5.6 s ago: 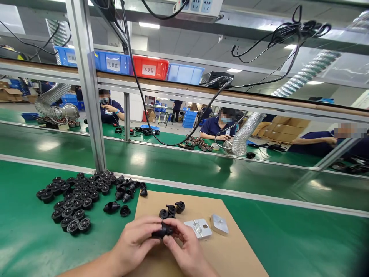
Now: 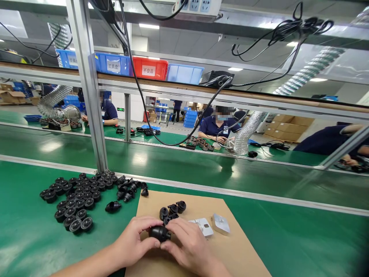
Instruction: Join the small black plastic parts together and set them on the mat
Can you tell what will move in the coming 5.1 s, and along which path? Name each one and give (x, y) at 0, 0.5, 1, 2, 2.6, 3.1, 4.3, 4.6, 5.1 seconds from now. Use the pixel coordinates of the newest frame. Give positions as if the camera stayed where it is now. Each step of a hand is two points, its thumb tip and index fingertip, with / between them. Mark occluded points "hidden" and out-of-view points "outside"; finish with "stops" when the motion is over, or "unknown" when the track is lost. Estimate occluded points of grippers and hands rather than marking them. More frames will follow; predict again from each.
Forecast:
black plastic nozzle cap: (164, 234) (162, 233) (162, 231) (164, 236) (163, 233) (163, 234) (166, 233) (163, 225) (159, 228)
left hand: (158, 245)/(163, 227) (159, 242)/(163, 227) (158, 240)/(160, 223) (162, 248)/(164, 229) (160, 243)/(162, 227) (162, 245)/(165, 231) (152, 232)/(157, 210) (104, 218)/(111, 203) (76, 224)/(95, 207)
right hand: (163, 242)/(166, 231) (170, 238)/(164, 230) (170, 237)/(163, 232) (167, 242)/(164, 230) (166, 241)/(165, 239) (165, 243)/(163, 229) (166, 240)/(164, 232) (167, 232)/(163, 219) unknown

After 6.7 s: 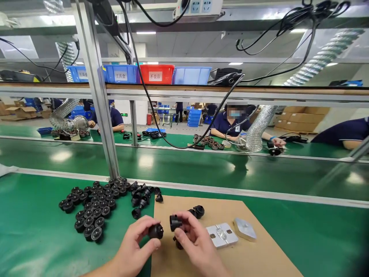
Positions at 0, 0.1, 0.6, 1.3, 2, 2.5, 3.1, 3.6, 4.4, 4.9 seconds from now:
black plastic nozzle cap: (175, 223) (172, 227) (164, 236) (163, 237) (163, 242) (163, 239) (165, 239) (162, 243) (166, 247) (168, 248)
round black plastic base: (156, 232) (155, 233) (156, 236) (155, 237) (157, 244) (155, 239) (158, 240) (157, 241) (158, 245) (159, 249)
left hand: (158, 241)/(160, 225) (157, 242)/(160, 225) (161, 246)/(164, 231) (161, 246)/(164, 231) (157, 247)/(165, 235) (163, 251)/(163, 229) (159, 247)/(163, 231) (162, 251)/(164, 237) (162, 254)/(164, 239) (164, 255)/(164, 244)
right hand: (177, 228)/(173, 217) (174, 231)/(171, 219) (171, 243)/(163, 230) (168, 246)/(166, 229) (167, 246)/(165, 239) (171, 246)/(166, 234) (167, 249)/(165, 237) (175, 251)/(163, 244) (171, 251)/(163, 235) (164, 257)/(165, 243)

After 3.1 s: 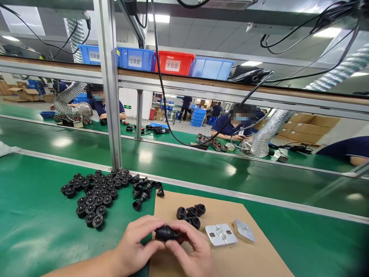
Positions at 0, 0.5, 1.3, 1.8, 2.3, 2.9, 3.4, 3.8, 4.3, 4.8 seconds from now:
black plastic nozzle cap: (169, 234) (167, 237) (169, 241) (171, 243) (170, 235) (166, 229) (169, 220) (173, 223) (177, 226) (182, 229)
round black plastic base: (160, 233) (159, 234) (160, 238) (161, 242) (160, 234) (158, 227) (166, 224) (170, 227) (176, 231) (181, 235)
left hand: (161, 240)/(167, 225) (164, 244)/(167, 231) (164, 247)/(166, 232) (166, 249)/(166, 238) (163, 240)/(165, 232) (164, 237)/(162, 226) (150, 224)/(155, 203) (118, 199)/(115, 189) (109, 194)/(115, 189) (121, 198)/(126, 191)
right hand: (169, 243)/(167, 231) (178, 246)/(169, 239) (173, 246)/(167, 229) (167, 251)/(168, 237) (173, 240)/(168, 233) (171, 240)/(170, 225) (175, 225)/(165, 219) (172, 220)/(167, 217) (153, 204)/(152, 209) (129, 225)/(131, 211)

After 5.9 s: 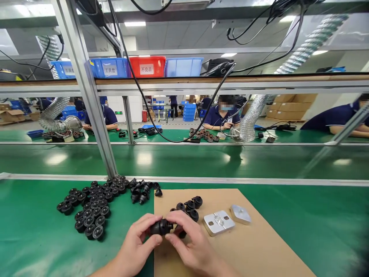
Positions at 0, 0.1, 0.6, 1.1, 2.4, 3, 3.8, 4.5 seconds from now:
black plastic nozzle cap: (165, 227) (165, 227) (163, 230) (165, 232) (167, 235) (166, 231) (175, 220) (185, 228)
round black plastic base: (156, 228) (155, 228) (155, 230) (156, 232) (158, 234) (157, 230) (176, 230) (185, 234)
black plastic nozzle cap: (135, 198) (135, 198) (135, 198) (135, 198) (135, 198) (135, 198) (142, 226) (147, 251)
left hand: (161, 236)/(164, 219) (161, 237)/(164, 220) (162, 238)/(165, 221) (163, 242)/(164, 224) (162, 242)/(161, 229) (160, 239)/(157, 231) (132, 206)/(134, 195) (86, 247)/(94, 223)
right hand: (171, 236)/(167, 222) (171, 236)/(165, 222) (172, 235)/(164, 228) (167, 242)/(165, 221) (170, 243)/(165, 229) (177, 239)/(166, 222) (178, 225)/(175, 219) (152, 266)/(141, 250)

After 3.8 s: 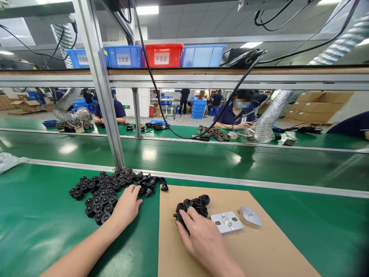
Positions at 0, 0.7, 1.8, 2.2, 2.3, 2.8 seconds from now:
black plastic nozzle cap: (181, 215) (191, 224) hidden hidden hidden hidden
round black plastic base: (181, 225) (191, 230) hidden hidden hidden hidden
black plastic nozzle cap: (148, 217) (152, 241) (173, 223) (179, 215) (179, 217) (171, 224)
round black plastic base: hidden hidden (134, 211) (153, 220) (153, 217) (161, 224)
left hand: (138, 198)/(140, 188) (95, 230)/(104, 210) (134, 218)/(132, 210) (156, 231)/(157, 218) (159, 229)/(156, 218) (167, 234)/(171, 218)
right hand: (184, 220)/(181, 215) (156, 255)/(146, 239) (177, 223)/(170, 218) (183, 218)/(176, 210) (180, 220)/(176, 210) (174, 231)/(170, 219)

